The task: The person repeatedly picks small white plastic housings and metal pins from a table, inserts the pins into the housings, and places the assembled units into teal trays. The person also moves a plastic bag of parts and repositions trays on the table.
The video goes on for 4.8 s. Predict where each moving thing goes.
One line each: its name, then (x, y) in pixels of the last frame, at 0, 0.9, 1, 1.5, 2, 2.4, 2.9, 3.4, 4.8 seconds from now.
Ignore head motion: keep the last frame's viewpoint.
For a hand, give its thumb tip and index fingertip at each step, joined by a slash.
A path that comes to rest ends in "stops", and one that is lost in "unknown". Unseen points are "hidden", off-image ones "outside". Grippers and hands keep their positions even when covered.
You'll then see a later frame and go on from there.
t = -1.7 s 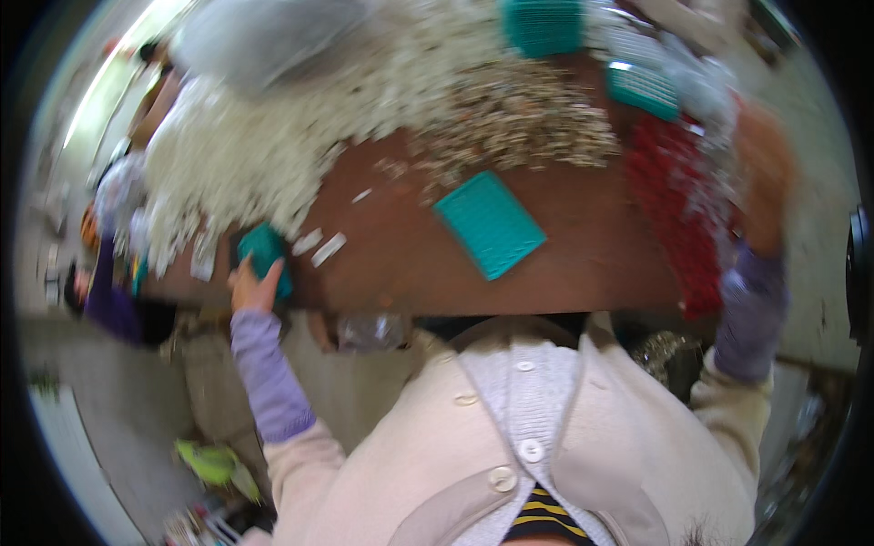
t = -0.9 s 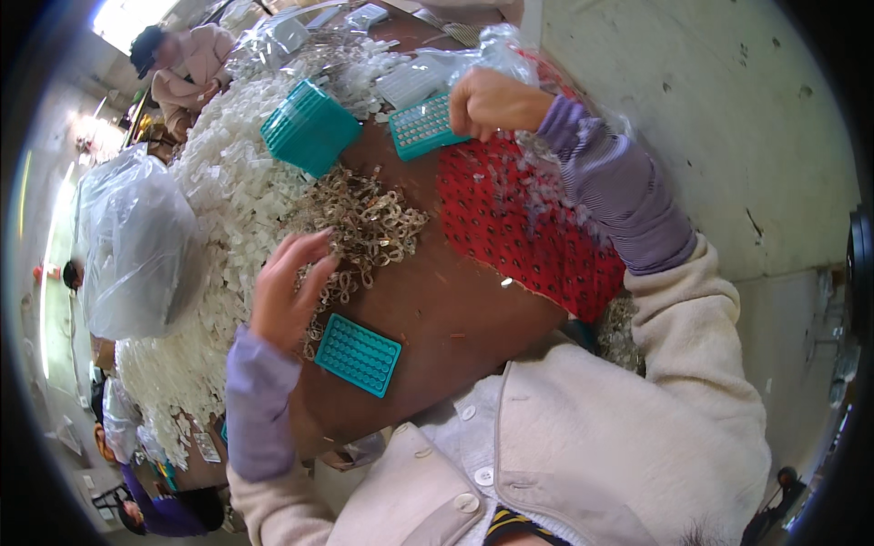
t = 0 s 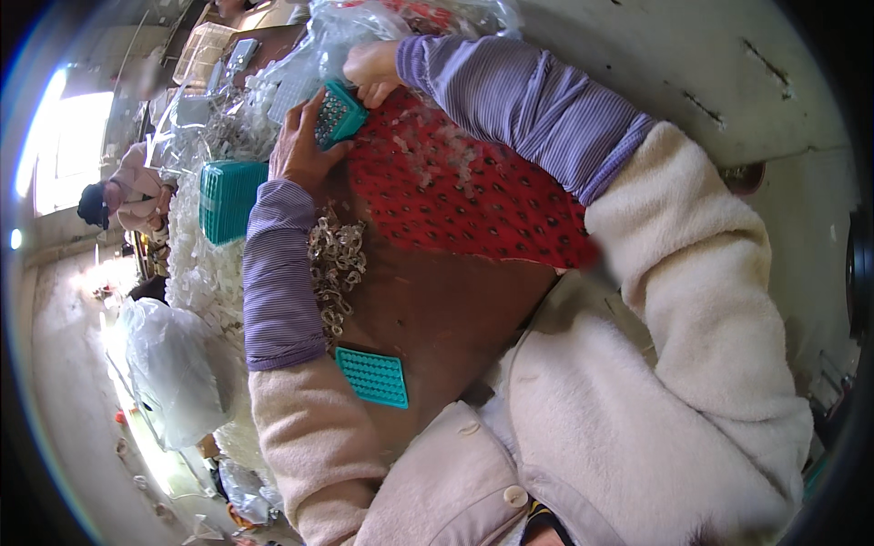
stack of teal trays of button batteries: (336, 115) (322, 112) (323, 109) (321, 108) (322, 107) (328, 104) (339, 99) (347, 93) (416, 225)
left hand: (347, 143)/(323, 86) (338, 139)/(312, 85) (338, 138)/(310, 83) (338, 134)/(309, 83) (339, 134)/(311, 78) (339, 128)/(313, 75) (343, 128)/(314, 77) (356, 127)/(315, 78) (309, 285)/(389, 234)
right hand: (359, 101)/(358, 88) (312, 71)/(324, 79) (312, 72)/(323, 81) (315, 83)/(326, 88) (317, 88)/(327, 92) (323, 88)/(333, 84) (323, 88)/(335, 88) (334, 79)/(335, 88) (479, 189)/(446, 185)

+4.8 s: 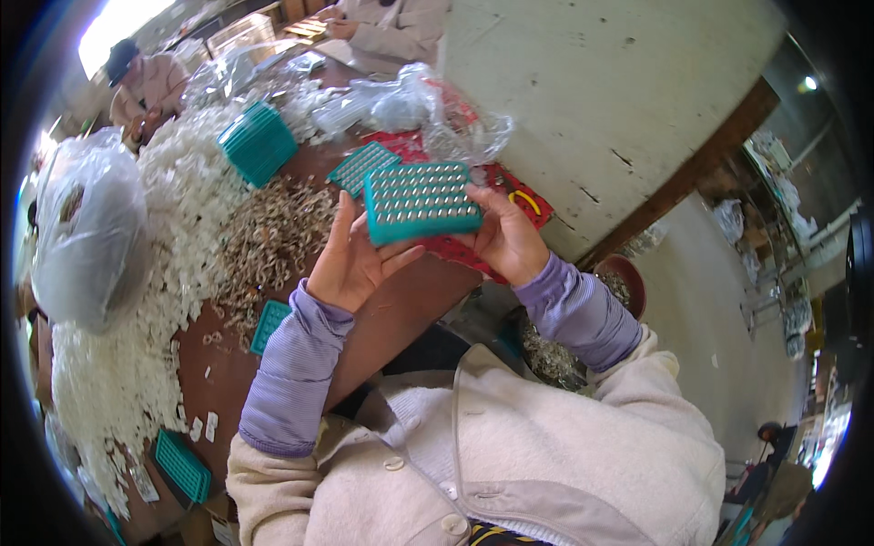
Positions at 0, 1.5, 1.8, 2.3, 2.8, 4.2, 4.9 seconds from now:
stack of teal trays of button batteries: (422, 199) (269, 337) (264, 340) (263, 340) (253, 352) (304, 387) (273, 293)
empty teal tray: (270, 328) (270, 328) (270, 328) (270, 328) (270, 328) (281, 391) (260, 290)
single teal tray of button batteries: (362, 167) (364, 181) (361, 181) (354, 181) (349, 184) (362, 168) (362, 168)
left hand: (338, 194)/(400, 199) (214, 348)/(245, 323) (210, 354)/(240, 328) (212, 350)/(241, 325) (203, 368)/(230, 338) (272, 392)/(287, 363) (268, 314)/(260, 289)
right hand: (473, 187)/(451, 184) (351, 174)/(351, 166) (341, 173)/(339, 167) (345, 169)/(348, 166) (339, 177)/(338, 171) (292, 333)/(286, 305) (305, 286)/(289, 260)

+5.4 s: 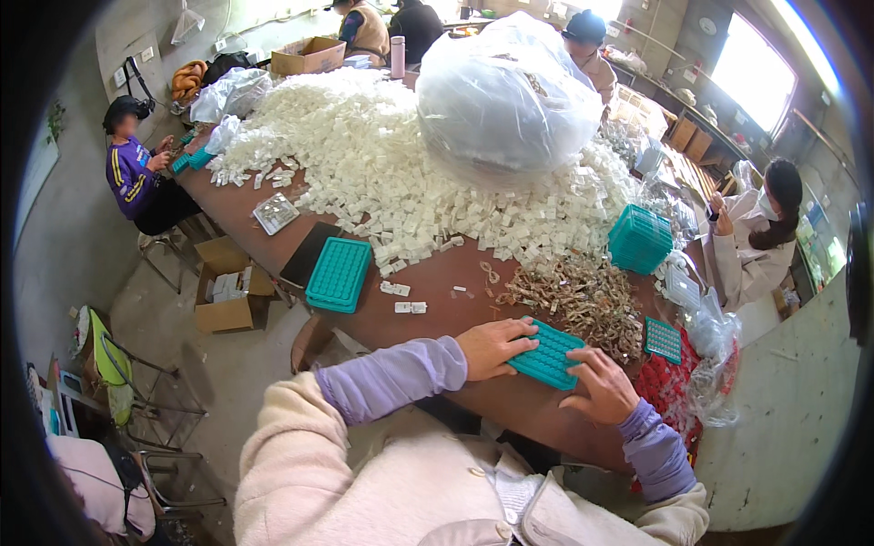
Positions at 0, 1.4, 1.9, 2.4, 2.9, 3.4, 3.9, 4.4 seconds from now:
single teal tray of button batteries: (662, 340) (662, 340) (662, 340) (662, 340) (662, 340) (662, 340) (647, 336) (637, 336)
empty teal tray: (548, 351) (343, 266) (417, 286) (430, 286) (346, 263) (343, 269) (342, 262) (341, 256)
left hand: (512, 376)/(538, 342) (341, 256)/(326, 237) (358, 263)/(344, 229) (390, 284)/(414, 267) (341, 283)/(334, 256) (337, 271)/(330, 239) (650, 305)/(650, 291) (653, 297)/(647, 293)
right hand: (564, 402)/(574, 369) (350, 304)/(366, 295) (398, 354)/(408, 338) (421, 386)/(429, 372) (450, 427)/(450, 410) (627, 386)/(637, 374) (665, 334)/(674, 337) (667, 330)/(668, 329)

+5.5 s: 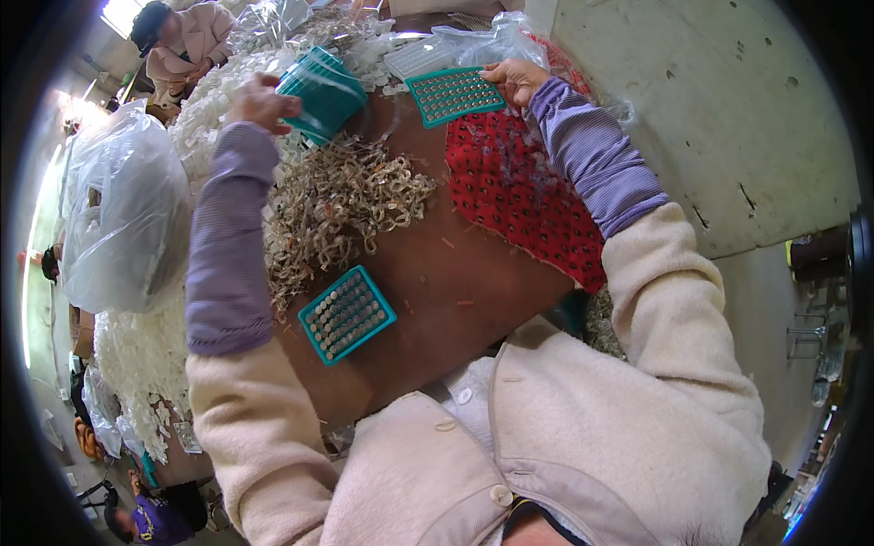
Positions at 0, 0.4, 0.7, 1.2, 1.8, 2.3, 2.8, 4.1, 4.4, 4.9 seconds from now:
single teal tray of button batteries: (456, 96) (457, 119) stops
clear tape strip: (341, 131) (339, 153) (500, 260) hidden hidden hidden hidden hidden hidden hidden
coiled LED wire with metal contacts: hidden hidden hidden hidden hidden hidden hidden hidden (308, 203) (404, 308)
left hand: (284, 90)/(279, 83) (250, 110)/(270, 101) (490, 127)/(502, 102) (406, 137)/(399, 122) (407, 105)/(403, 104) (411, 113)/(402, 112) (410, 114)/(397, 118) (303, 341)/(300, 334) (283, 347)/(277, 337) (382, 316)/(375, 302)
right hand: (476, 71)/(473, 70) (461, 72)/(469, 71) (507, 181)/(464, 124) (721, 367)/(726, 368) (717, 269)/(724, 260) (699, 278)/(706, 271) (693, 276)/(699, 270) (316, 263)/(304, 257) (306, 199)/(302, 191) (397, 303)/(398, 254)

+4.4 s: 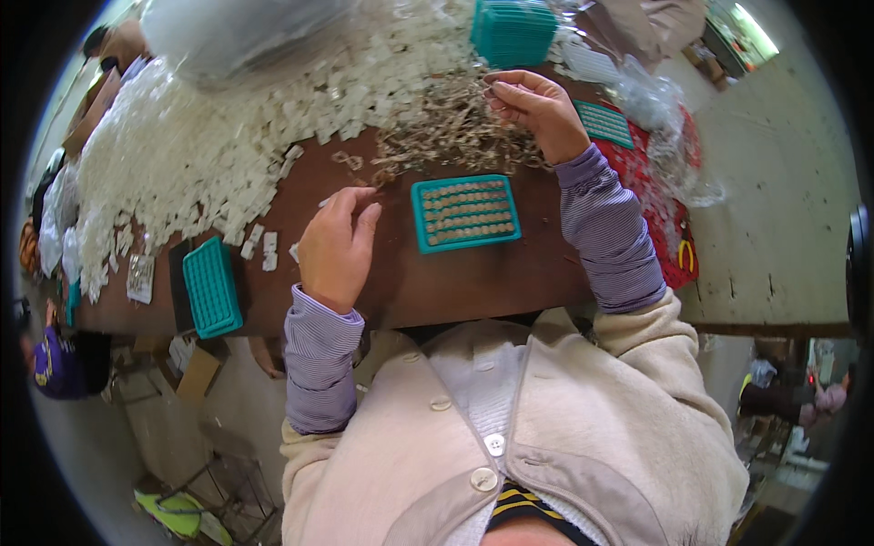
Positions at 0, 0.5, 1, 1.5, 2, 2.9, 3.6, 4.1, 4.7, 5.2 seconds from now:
coiled LED wire with metal contacts: (489, 98) (561, 227) (527, 254) (514, 253) (470, 261) (487, 286) (493, 274) (505, 300) (500, 280) hidden
small white plastic housing: (305, 260) (305, 260) (305, 260) (305, 260) (425, 256) (473, 249) (465, 261) (504, 261) (479, 240) (516, 254)
silver button battery: hidden hidden hidden hidden hidden hidden hidden hidden (504, 229) (510, 264)
left hand: (378, 208)/(371, 195) (537, 223)/(540, 208) (507, 253)/(503, 233) (418, 258)/(400, 240) (430, 261)/(421, 243) (466, 274)/(461, 252) (471, 270)/(468, 252) (488, 277)/(490, 271) (465, 256)/(472, 242) (506, 280)/(504, 255)
right hand: (495, 94)/(486, 86) (559, 219)/(582, 181) (538, 264)/(547, 258) (523, 258)/(528, 257) (491, 265)/(492, 263) (482, 279)/(488, 278) (505, 274)/(512, 274) (508, 289)/(515, 282) (509, 237)/(511, 231) (523, 267)/(524, 258)

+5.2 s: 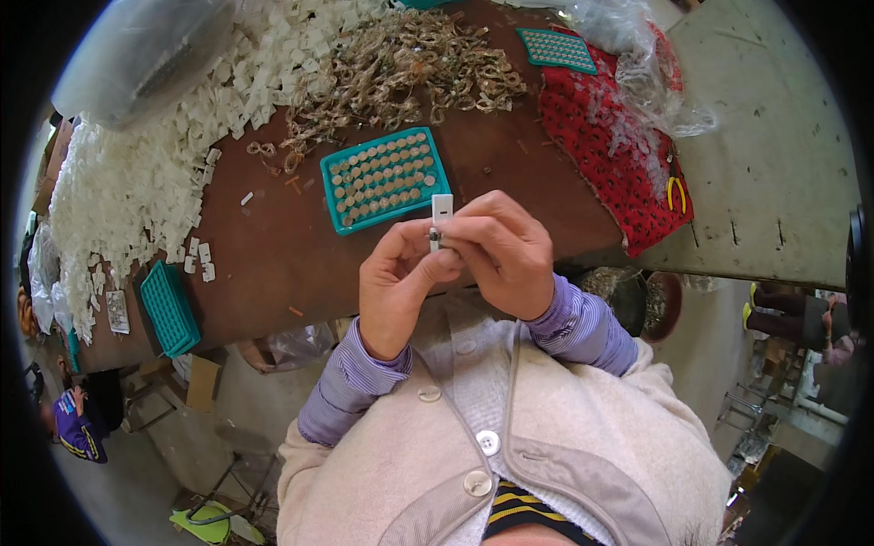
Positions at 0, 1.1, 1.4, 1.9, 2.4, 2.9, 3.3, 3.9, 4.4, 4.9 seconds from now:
coiled LED wire with metal contacts: hidden (461, 260) (469, 273) (522, 240) (564, 213) (565, 242) (498, 208) hidden hidden hidden
small white plastic housing: (440, 221) (443, 227) (464, 239) (583, 210) (565, 177) (593, 212) (533, 156) hidden hidden (494, 197)
left hand: (441, 251)/(437, 221) (433, 242)/(442, 227) (444, 245)/(455, 232) (547, 210)/(548, 214) (534, 177)/(545, 166) (555, 207)/(560, 207) (499, 146)/(531, 158) (515, 179)/(525, 155) (488, 189)/(494, 165) (506, 182)/(511, 153)
right hand: (453, 235)/(449, 225) (466, 228)/(463, 202) (475, 224)/(482, 214) (560, 232)/(581, 222) (606, 177)/(612, 177) (578, 222)/(593, 217) (550, 120)/(550, 107) (491, 106)/(499, 86) (550, 105)/(550, 90) (547, 131)/(553, 111)

